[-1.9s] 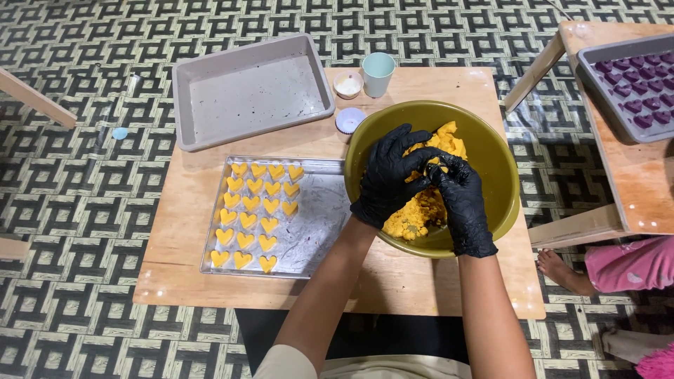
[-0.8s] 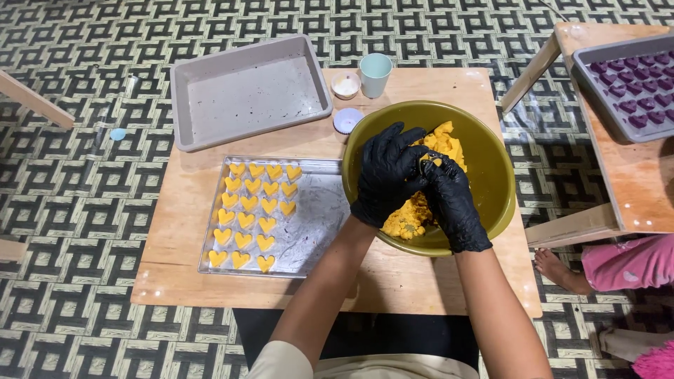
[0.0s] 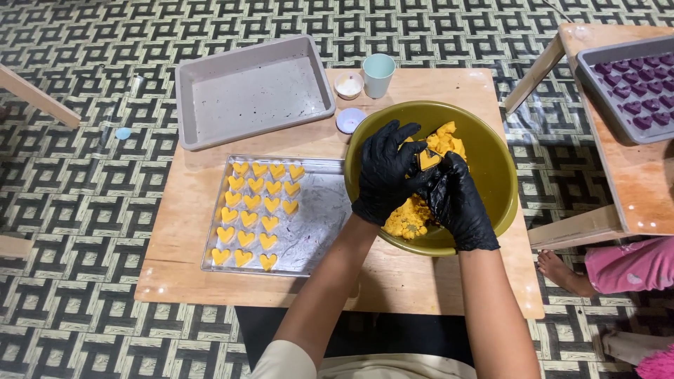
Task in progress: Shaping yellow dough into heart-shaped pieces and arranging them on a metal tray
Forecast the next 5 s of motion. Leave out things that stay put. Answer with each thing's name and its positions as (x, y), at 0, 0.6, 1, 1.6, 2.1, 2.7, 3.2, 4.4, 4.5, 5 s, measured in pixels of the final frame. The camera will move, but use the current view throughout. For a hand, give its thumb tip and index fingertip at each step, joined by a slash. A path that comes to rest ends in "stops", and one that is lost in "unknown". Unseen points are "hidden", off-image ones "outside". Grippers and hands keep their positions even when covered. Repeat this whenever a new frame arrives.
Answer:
metal heart-shaped cookie cutter: (428, 161) (430, 164) (429, 161) (417, 152) (414, 143) (412, 140) (409, 139) (232, 238) stops
yellow dough heart: (429, 161) (432, 165) (431, 161) (435, 159) (441, 152) (437, 150) (427, 167) (290, 230) stops
left hand: (435, 165)/(424, 145) (439, 173)/(430, 149) (435, 170)/(431, 142) (431, 161)/(422, 136) (420, 149)/(402, 127) (418, 148)/(399, 125) (417, 148)/(397, 127) (248, 231)/(223, 226) stops
right hand: (439, 144)/(426, 141) (442, 156)/(430, 153) (443, 160)/(432, 158) (447, 160)/(437, 155) (448, 155)/(441, 142) (444, 149)/(441, 139) (420, 166)/(428, 151) (284, 235)/(295, 221) (284, 232)/(290, 222) (298, 230)/(304, 221)

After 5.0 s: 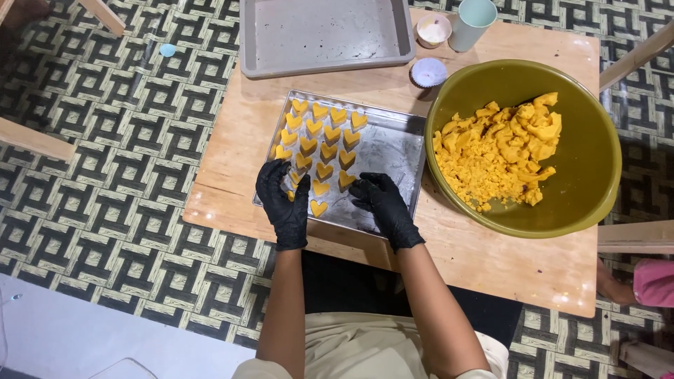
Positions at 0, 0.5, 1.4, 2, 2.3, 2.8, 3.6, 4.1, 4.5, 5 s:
metal heart-shaped cookie cutter: (293, 176) (293, 176) (521, 99) (536, 96) (536, 99) (513, 85) stops
handful of yellow dough: hidden hidden hidden hidden hidden (520, 146) (556, 151) (562, 124) (571, 133) (563, 149)
left hand: (308, 173)/(285, 162) (309, 175)/(285, 163) (527, 110)/(512, 84) (544, 109)/(530, 81) (544, 111)/(529, 84) (525, 92)/(505, 71) stops
right hand: (358, 181)/(363, 173) (359, 179)/(364, 170) (469, 175)/(472, 151) (458, 198)/(469, 179) (470, 203)/(474, 183) (507, 143)/(509, 131) (568, 110)/(563, 118) (564, 111)/(564, 107) (608, 105)/(585, 98) (588, 103)/(569, 120)

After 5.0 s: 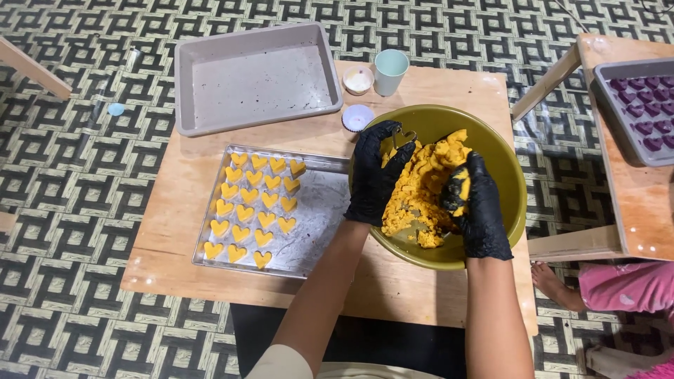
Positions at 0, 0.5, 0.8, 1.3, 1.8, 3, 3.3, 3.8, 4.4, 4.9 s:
handful of yellow dough: (461, 189) (461, 167) (476, 177) (444, 159) (474, 176) (488, 183) (454, 163) (481, 190) (474, 174) (462, 160)
right hand: (472, 148)/(461, 163) (480, 153)/(466, 148) (496, 151)/(477, 145) (462, 153)/(452, 154) (495, 156)/(481, 142) (507, 157)/(492, 163) (472, 156)/(460, 149) (504, 155)/(492, 177) (509, 149)/(476, 139) (487, 151)/(465, 138)

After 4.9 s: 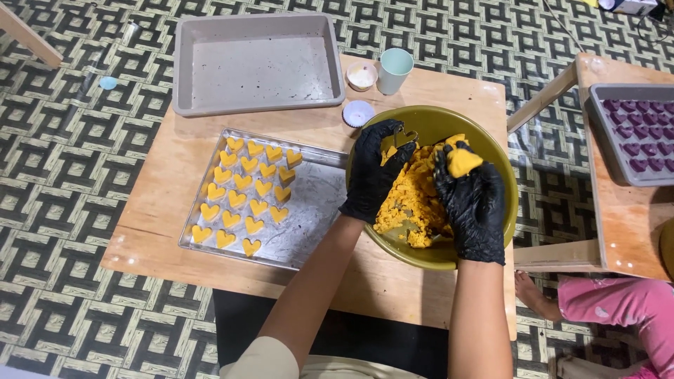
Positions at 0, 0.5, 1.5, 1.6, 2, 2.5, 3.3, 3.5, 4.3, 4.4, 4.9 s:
handful of yellow dough: (463, 162) (485, 194) (456, 165) (455, 160) (478, 198) (469, 166) (459, 158) (459, 163) (464, 164) (461, 166) (457, 164)
right hand: (489, 156)/(468, 141) (512, 165)/(496, 177) (477, 159)/(463, 144) (472, 160)/(461, 149) (504, 162)/(496, 166) (500, 153)/(473, 143) (460, 161)/(462, 146) (461, 160)/(461, 152) (470, 158)/(470, 152) (465, 158)/(465, 154) (443, 164)/(458, 156)

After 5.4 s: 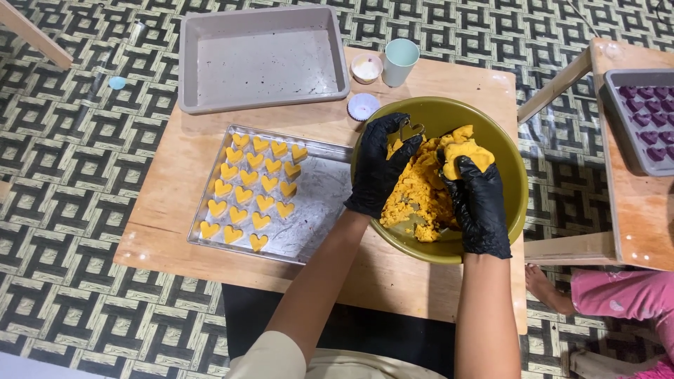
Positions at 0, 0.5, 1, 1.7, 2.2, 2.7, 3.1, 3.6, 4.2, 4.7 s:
metal heart-shaped cookie cutter: (412, 131) (413, 130) (414, 131) (413, 131) (414, 131) (417, 133) (442, 164) (444, 154) (439, 157) (448, 169)
handful of yellow dough: (467, 159) (468, 160) (463, 156) (458, 160) (458, 163) (455, 162) (456, 167) (462, 170) (453, 165) (453, 166)
left hand: (420, 139)/(406, 117) (422, 139)/(408, 117) (421, 140)/(408, 121) (422, 142)/(408, 121) (420, 141)/(408, 120) (426, 143)/(412, 121) (456, 180)/(454, 147) (447, 164)/(442, 132) (451, 172)/(445, 140) (455, 181)/(457, 148)
right hand: (458, 155)/(468, 150) (468, 150)/(472, 148) (464, 157)/(470, 153) (474, 149)/(471, 145) (480, 146)/(470, 144) (484, 150)/(469, 148) (494, 153)/(471, 145) (459, 155)/(467, 148) (476, 153)/(470, 151) (492, 146)/(466, 138)

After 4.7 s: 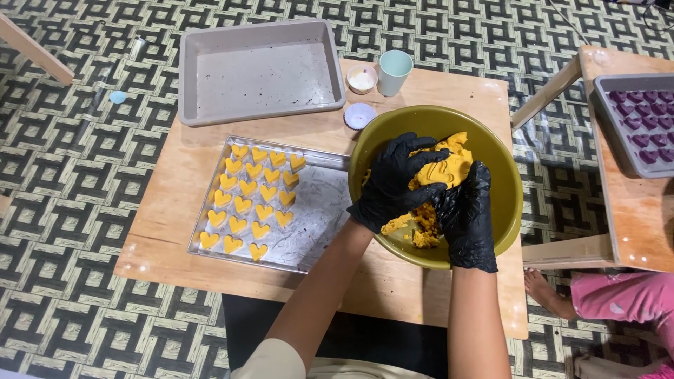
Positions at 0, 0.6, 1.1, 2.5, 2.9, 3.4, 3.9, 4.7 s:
left hand: (447, 185)/(448, 153) (447, 179)/(442, 154) (444, 177)/(438, 157) (440, 176)/(433, 159) stops
right hand: (481, 150)/(456, 144) (482, 149)/(453, 143) (482, 153)/(454, 143) (485, 155)/(457, 144) (488, 157)/(457, 144) (485, 155)/(457, 143) (484, 158)/(455, 145) (463, 162)/(450, 151)

